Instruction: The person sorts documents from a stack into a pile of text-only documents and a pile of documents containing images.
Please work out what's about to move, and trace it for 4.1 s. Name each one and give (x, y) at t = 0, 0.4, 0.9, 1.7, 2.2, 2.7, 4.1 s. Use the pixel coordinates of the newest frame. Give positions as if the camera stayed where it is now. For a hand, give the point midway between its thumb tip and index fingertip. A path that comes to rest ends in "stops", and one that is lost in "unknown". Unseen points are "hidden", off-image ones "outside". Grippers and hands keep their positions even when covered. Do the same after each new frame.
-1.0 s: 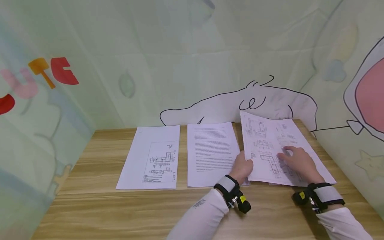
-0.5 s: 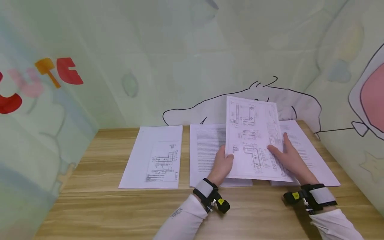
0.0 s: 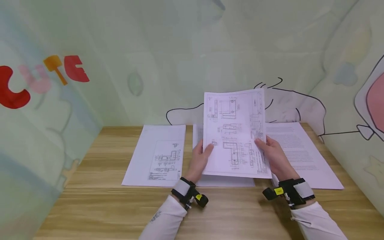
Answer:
technical drawing sheet: (235, 134) (212, 133) (180, 136) (158, 152) stops
left hand: (216, 140) (196, 139) (164, 143) (141, 156) (140, 157) (137, 148) (209, 145)
right hand: (258, 135) (236, 135) (205, 143) (186, 153) (184, 153) (189, 154) (265, 140)

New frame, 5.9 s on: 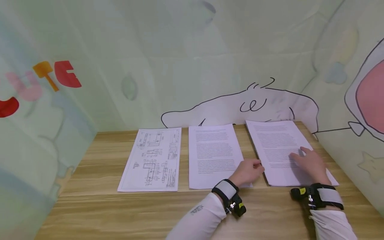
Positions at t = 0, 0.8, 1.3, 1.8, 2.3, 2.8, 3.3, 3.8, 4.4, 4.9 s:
plain text sheet: (283, 151) (281, 150) (269, 146) (261, 136) (242, 133) (224, 139) (217, 148) (216, 154) stops
left hand: (267, 165) (266, 160) (254, 156) (240, 149) (222, 142) (205, 142) (199, 152) (197, 156) (195, 156) (200, 150)
right hand: (302, 151) (300, 150) (293, 145) (289, 135) (268, 133) (249, 137) (242, 146) (242, 149) (246, 149) (264, 142)

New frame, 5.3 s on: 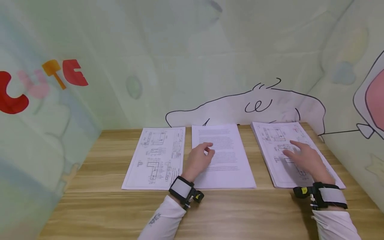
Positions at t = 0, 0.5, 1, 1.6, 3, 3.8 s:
technical drawing sheet with red stamp: (287, 149) (287, 149) (287, 149) (287, 149) (280, 149) (246, 141)
left hand: (217, 147) (236, 154) (256, 162) (270, 163) (259, 159) (228, 152)
right hand: (290, 145) (310, 151) (311, 151) (310, 150) (294, 146) unknown

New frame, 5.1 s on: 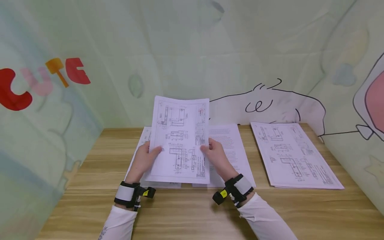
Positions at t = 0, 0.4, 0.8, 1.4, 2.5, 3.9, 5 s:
technical drawing sheet with red stamp: hidden (163, 146) (159, 153) stops

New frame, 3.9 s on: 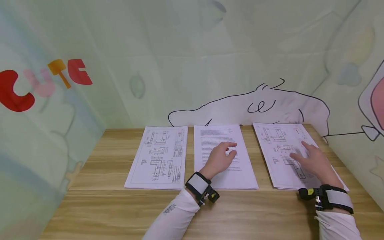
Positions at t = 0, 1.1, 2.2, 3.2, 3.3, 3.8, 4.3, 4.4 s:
stapled technical drawing with red stamp: (289, 151) (289, 151) (272, 151) (247, 136) (244, 136) (223, 140) (187, 142) (180, 141)
left hand: (239, 147) (269, 164) (256, 160) (226, 150) (223, 149) (203, 143) (171, 142) (165, 142)
right hand: (300, 147) (308, 154) (287, 151) (266, 139) (264, 138) (245, 141) (209, 143) (203, 144)

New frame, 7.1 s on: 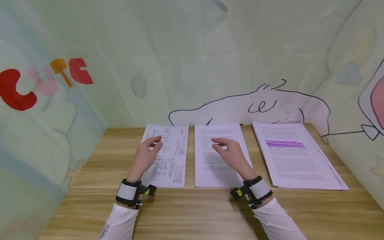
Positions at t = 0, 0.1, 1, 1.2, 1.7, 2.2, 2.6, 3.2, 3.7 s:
text sheet with purple highlighting: (293, 153) (293, 153) (293, 153) (293, 153) (293, 153) (293, 153) (293, 147) (287, 146) (275, 137)
left hand: (166, 140) (172, 139) (214, 143) (226, 146) (254, 154) (269, 160) (274, 162) (268, 162) (253, 156)
right hand: (216, 142) (224, 141) (280, 136) (288, 137) (303, 146) (310, 150) (312, 150) (306, 149) (299, 142)

